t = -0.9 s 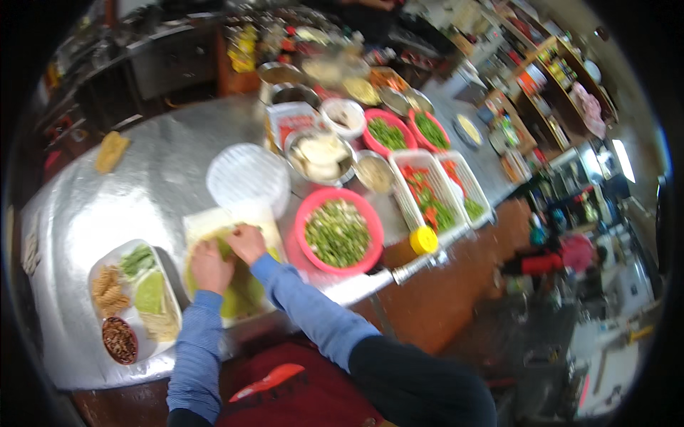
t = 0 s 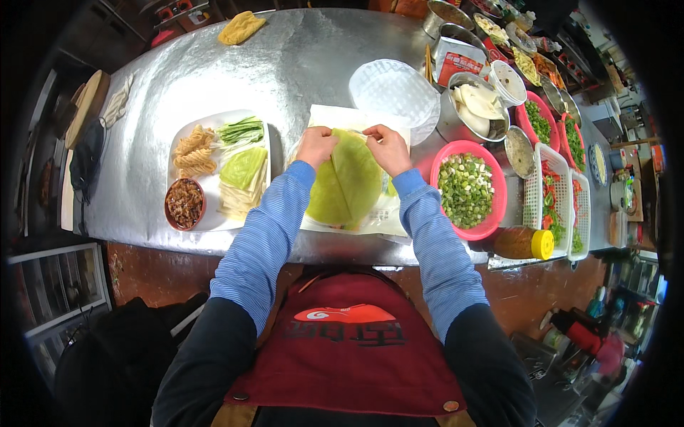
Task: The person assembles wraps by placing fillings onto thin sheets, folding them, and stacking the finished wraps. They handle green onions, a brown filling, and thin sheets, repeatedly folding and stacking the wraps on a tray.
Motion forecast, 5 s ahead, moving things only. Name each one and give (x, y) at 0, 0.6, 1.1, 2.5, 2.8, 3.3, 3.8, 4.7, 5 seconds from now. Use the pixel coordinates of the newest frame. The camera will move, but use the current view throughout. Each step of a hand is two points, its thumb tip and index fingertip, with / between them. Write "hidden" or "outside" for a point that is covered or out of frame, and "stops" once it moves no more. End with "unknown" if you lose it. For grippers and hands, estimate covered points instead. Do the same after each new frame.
thin green wrap sheet: (353, 176) (361, 183) (363, 193) (359, 204) (386, 212) (388, 234) (246, 162) (252, 159) (252, 159)
left hand: (335, 138)/(338, 137) (361, 174)/(369, 168) (356, 196)/(369, 191) (323, 228)/(334, 213) (329, 227)/(339, 209) (370, 248)/(378, 212) (228, 169)/(237, 154) (298, 218)/(301, 199) (299, 192)/(293, 174)
right hand: (372, 141)/(366, 134) (382, 164)/(368, 152) (383, 184)/(377, 176) (379, 192)/(374, 184) (413, 220)/(408, 215) (388, 225)/(384, 217) (263, 163)/(259, 156) (405, 236)/(405, 229) (391, 200)/(392, 192)

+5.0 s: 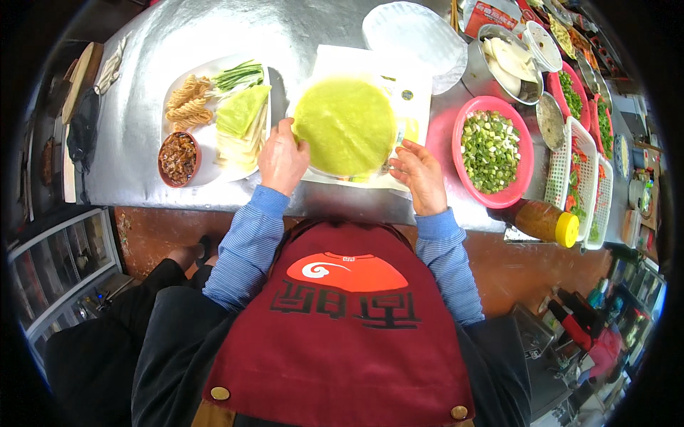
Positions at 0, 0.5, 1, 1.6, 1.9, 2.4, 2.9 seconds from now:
round translucent white plastic sheet: (415, 45) (415, 45) (415, 45) (415, 45) (416, 44) (392, 43) (363, 126)
left hand: (298, 142)/(291, 123) (304, 122)/(293, 114) (300, 118)/(294, 114) (351, 91)/(348, 86) (393, 55)/(385, 68) (361, 69)/(357, 76) (338, 157)/(336, 162)
right hand: (401, 154)/(403, 144) (374, 99)/(382, 92) (373, 89)/(378, 78) (408, 217)/(410, 206) (417, 224)/(418, 214) (416, 201)/(417, 191) (399, 173)/(395, 165)

